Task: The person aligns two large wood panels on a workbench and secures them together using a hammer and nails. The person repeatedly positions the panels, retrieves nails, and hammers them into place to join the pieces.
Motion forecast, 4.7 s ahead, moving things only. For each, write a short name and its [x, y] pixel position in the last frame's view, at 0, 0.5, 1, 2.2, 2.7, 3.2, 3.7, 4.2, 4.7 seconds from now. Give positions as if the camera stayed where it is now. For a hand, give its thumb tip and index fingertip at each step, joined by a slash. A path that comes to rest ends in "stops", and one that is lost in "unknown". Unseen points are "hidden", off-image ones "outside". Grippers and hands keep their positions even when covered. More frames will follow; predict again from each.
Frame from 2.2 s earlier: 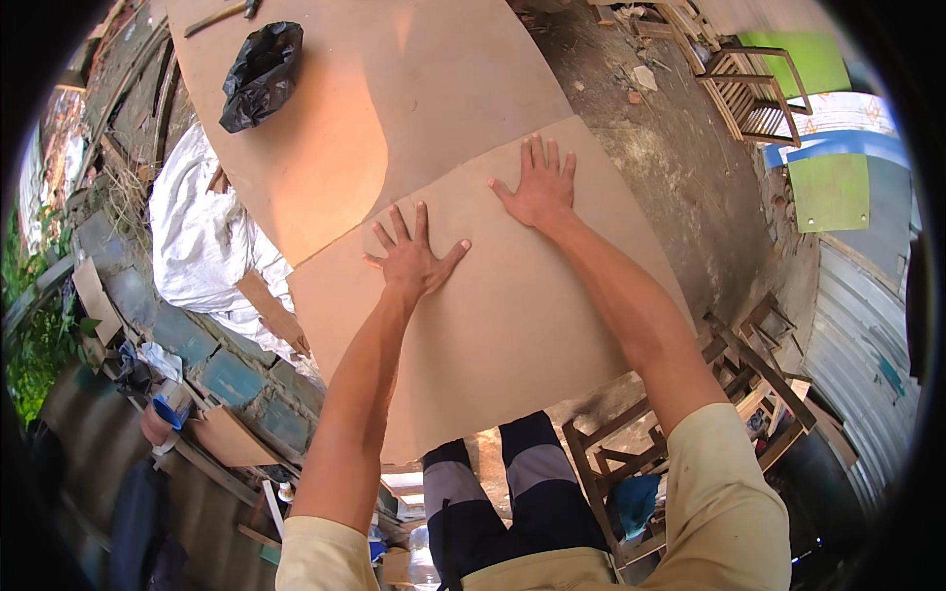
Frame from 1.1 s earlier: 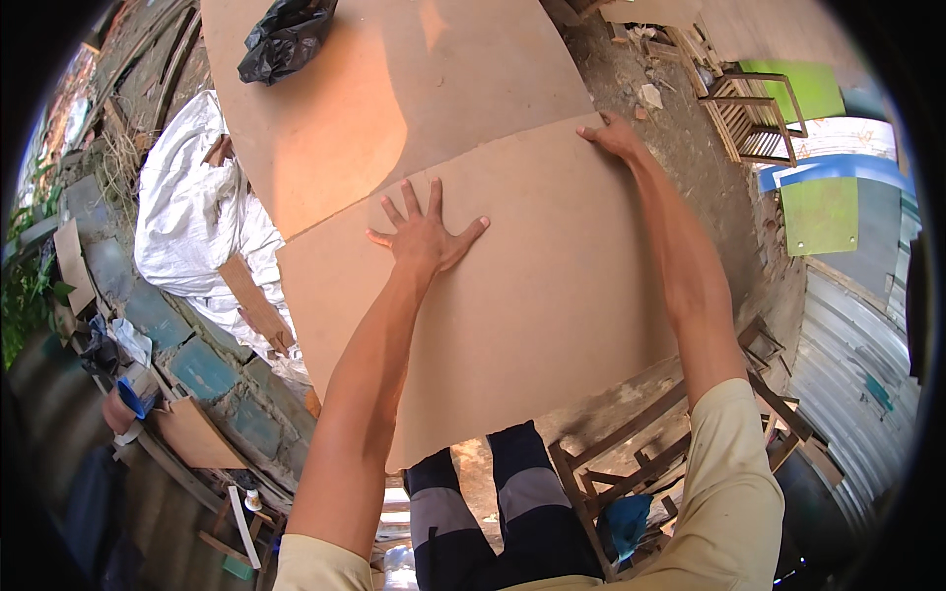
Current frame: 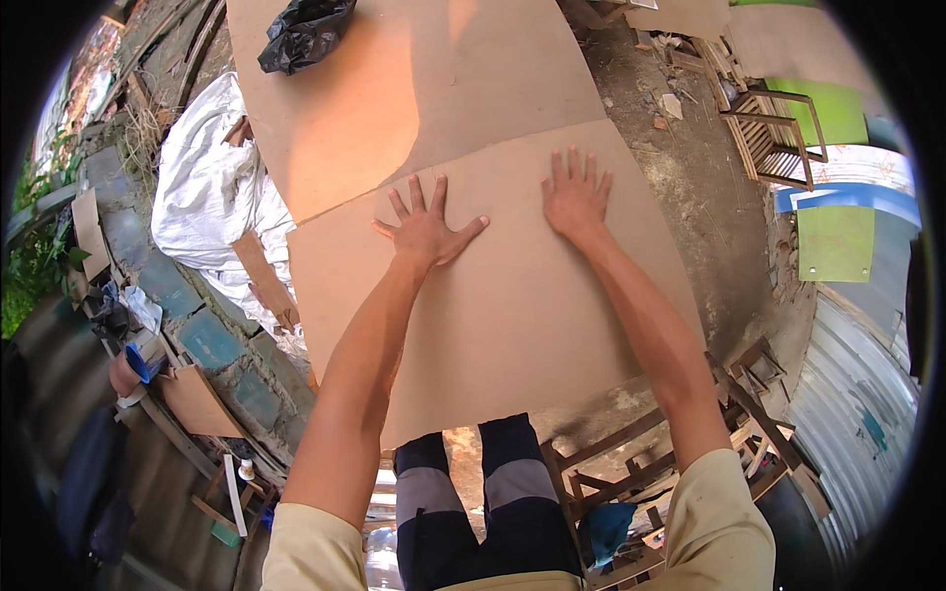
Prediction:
claw hammer with wooden handle: outside outside outside outside outside outside outside outside [245, 40]

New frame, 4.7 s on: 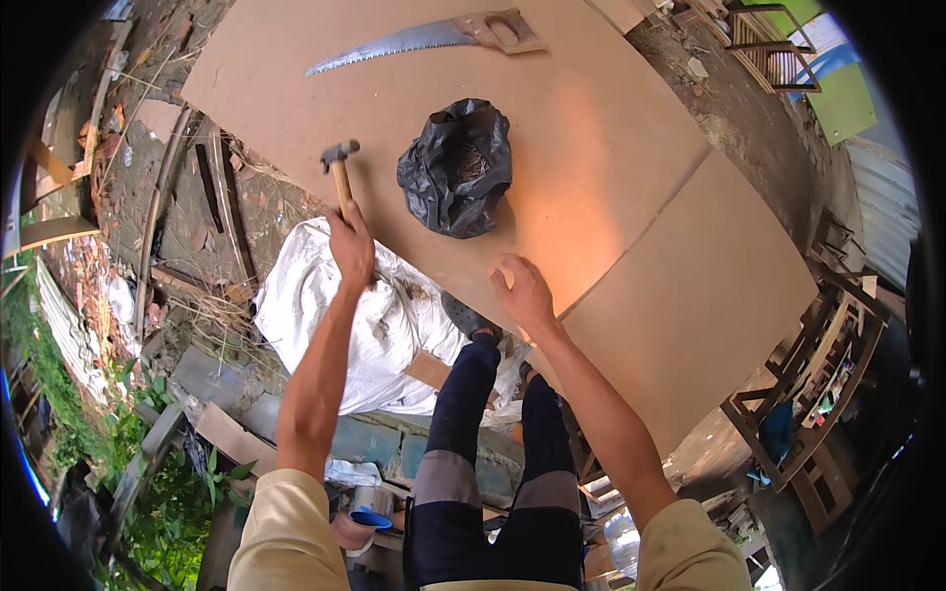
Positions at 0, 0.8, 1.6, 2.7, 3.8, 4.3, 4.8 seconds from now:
claw hammer with wooden handle: [347, 199] [538, 239] [520, 248] [524, 242] [564, 330] [606, 372] [602, 392]
black plastic bag of nails: [455, 168] [456, 158] [443, 159] [454, 149] [462, 206] stops
small metal nail: hidden hidden hidden hidden [497, 203] [583, 326] [601, 334]
left hand: [353, 202]/[347, 215] [459, 156]/[459, 150] [449, 161]/[440, 161] [441, 151]/[441, 149] [495, 204]/[495, 190] [585, 327]/[585, 320] [600, 335]/[604, 329]
right hand: [489, 277]/[501, 260] [521, 236]/[535, 225] [502, 248]/[509, 250] [502, 222]/[512, 217] [550, 299]/[566, 286] [607, 340]/[607, 336] [603, 359]/[607, 355]

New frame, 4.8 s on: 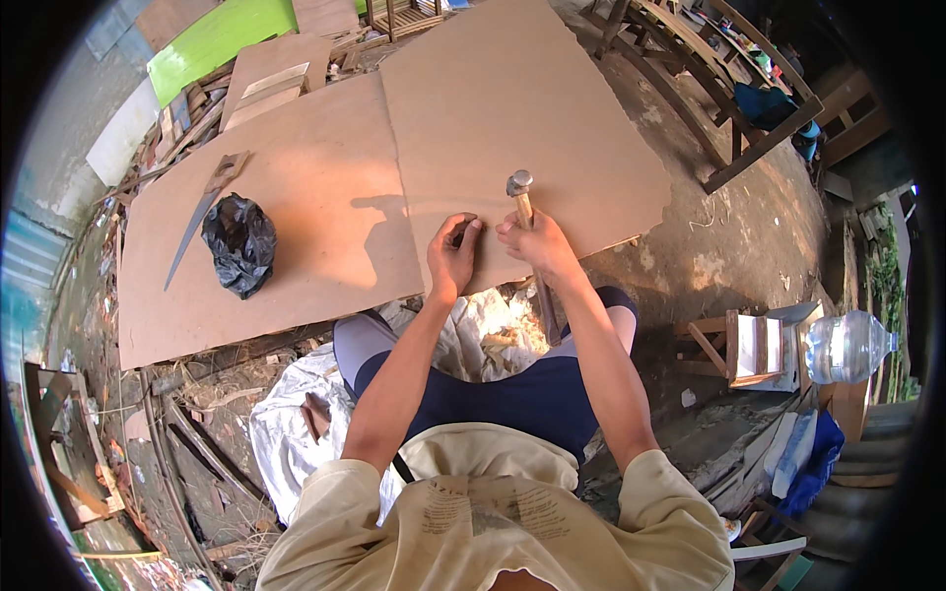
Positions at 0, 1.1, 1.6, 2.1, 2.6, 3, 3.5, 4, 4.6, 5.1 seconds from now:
claw hammer with wooden handle: [532, 244] [549, 245] [525, 232] [539, 220] [525, 224] [522, 222] [525, 237] [526, 238] [518, 216] [529, 233]
small metal nail: [477, 223] [489, 221] [496, 222] stops
left hand: [476, 223]/[475, 219] [488, 224]/[487, 220] [496, 224]/[493, 221] [495, 227]/[494, 223] [495, 227]/[493, 223] [499, 226]/[496, 222] stops
right hand: [500, 230]/[505, 227] [517, 226]/[530, 229] [508, 222]/[517, 212] [520, 223]/[525, 199] [512, 230]/[508, 193] [514, 231]/[507, 191] [518, 241]/[512, 202] [519, 245]/[513, 202] [511, 226]/[504, 179] [521, 240]/[513, 200]

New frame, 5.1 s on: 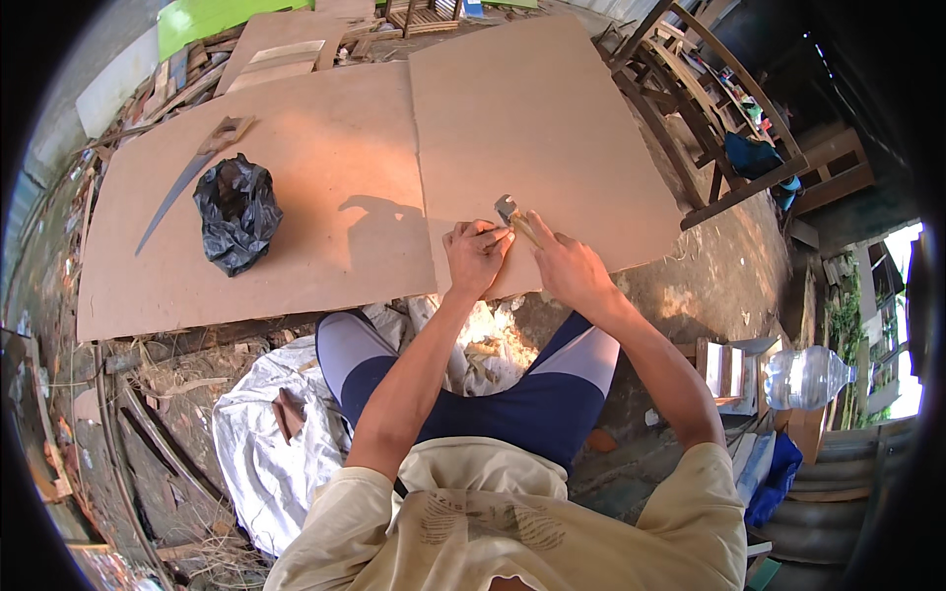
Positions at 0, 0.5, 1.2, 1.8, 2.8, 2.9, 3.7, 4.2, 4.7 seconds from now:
claw hammer with wooden handle: [545, 248] [544, 248] [536, 230] [539, 246] [538, 256] [539, 259] [541, 249] [470, 214] [461, 232]
left hand: [511, 241]/[509, 235] [505, 245]/[507, 235] [481, 240]/[483, 226] [482, 239]/[484, 227] [479, 244]/[481, 229] [479, 243]/[481, 228] [476, 250]/[472, 225] [445, 257]/[417, 226] [421, 171]/[404, 149]
right hand: [537, 254]/[535, 214] [534, 252]/[535, 208] [524, 240]/[528, 190] [529, 252]/[533, 208] [528, 263]/[531, 224] [529, 262]/[533, 223] [532, 253]/[536, 221] [452, 218]/[469, 213] [447, 234]/[459, 219]

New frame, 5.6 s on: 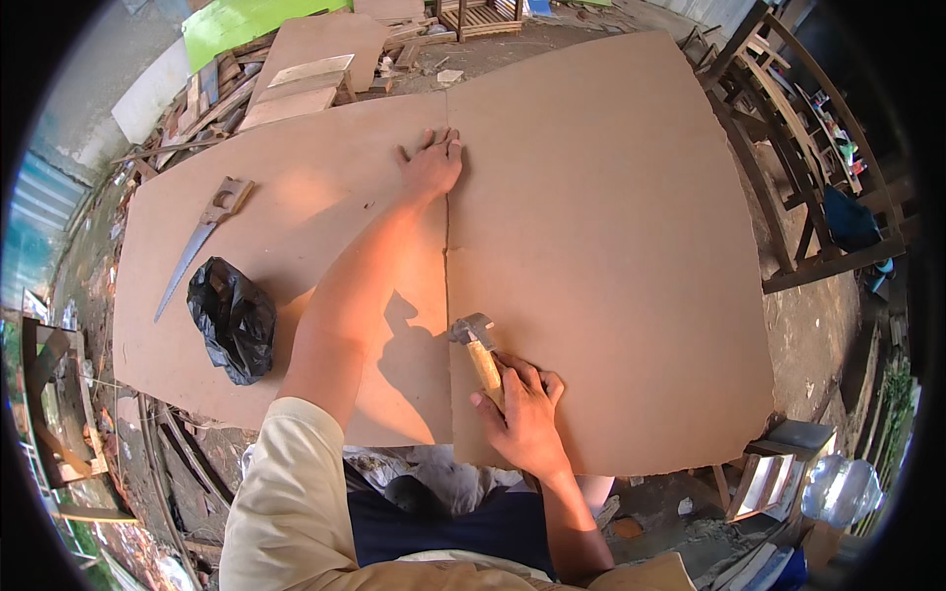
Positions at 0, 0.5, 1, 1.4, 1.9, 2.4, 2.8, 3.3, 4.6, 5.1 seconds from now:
claw hammer with wooden handle: [497, 387] [507, 392] [509, 375] [496, 372] [501, 355] [546, 336] [551, 350] [566, 354] [481, 362] [511, 377]
black plastic bag of nails: [232, 319] [232, 319] [232, 319] [232, 319] [232, 319] [248, 302] [255, 296] [251, 298] [375, 281] [382, 292]
left hand: [456, 147]/[451, 135] [460, 156]/[461, 135] [475, 206]/[472, 160] [464, 244]/[463, 173] [436, 319]/[420, 288] [229, 286]/[230, 274] [240, 295]/[247, 289] [235, 302]/[238, 298] [404, 316]/[394, 301] [378, 311]/[380, 303]
right hand: [480, 399]/[496, 365] [486, 394]/[503, 379] [485, 379]/[505, 360] [474, 374]/[495, 359] [479, 354]/[500, 343] [522, 322]/[520, 318] [536, 331]/[525, 321] [557, 334]/[544, 322] [464, 354]/[481, 350] [486, 371]/[494, 357]

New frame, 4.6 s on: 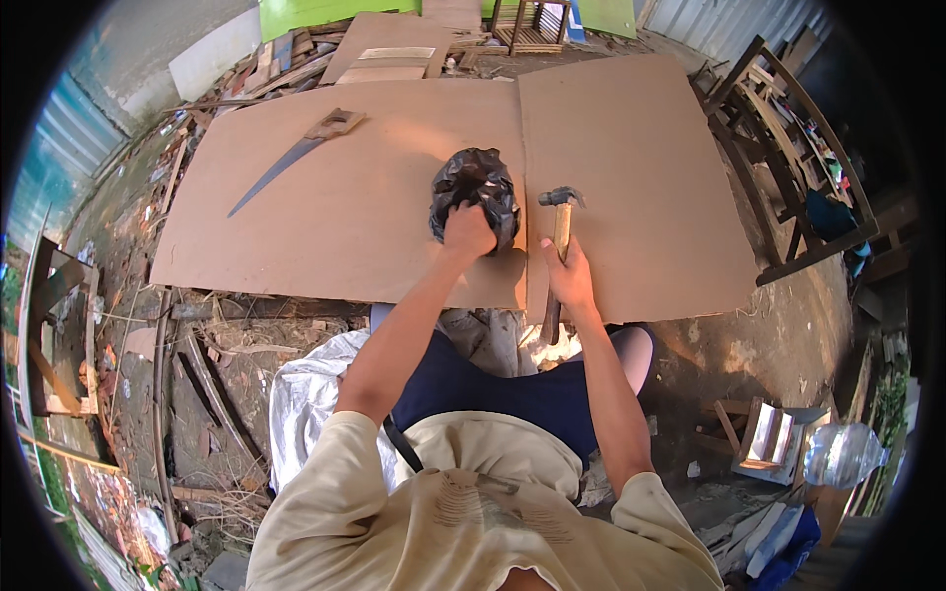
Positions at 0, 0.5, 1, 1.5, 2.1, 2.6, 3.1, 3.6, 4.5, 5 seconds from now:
claw hammer with wooden handle: [559, 254] [580, 268] [581, 273] [598, 296] [661, 241] [658, 243] [663, 243] [646, 196] [633, 191] [640, 194]
small metal nail: hidden hidden [476, 204] [555, 300] [595, 196] [600, 176] [603, 173] [605, 175] [608, 179] [612, 178]
left hand: [493, 229]/[484, 220] [477, 218]/[478, 214] [471, 199]/[474, 201] [558, 305]/[560, 301] [591, 196]/[588, 196] [599, 175]/[597, 174] [602, 173]/[599, 170] [604, 177]/[603, 174] stops
right hand: [551, 241]/[557, 249] [565, 255]/[566, 256] [564, 258]/[567, 263] [571, 286]/[583, 288] [643, 229]/[648, 231] [642, 234]/[648, 233] [643, 228]/[647, 234] [634, 180]/[642, 185] stops

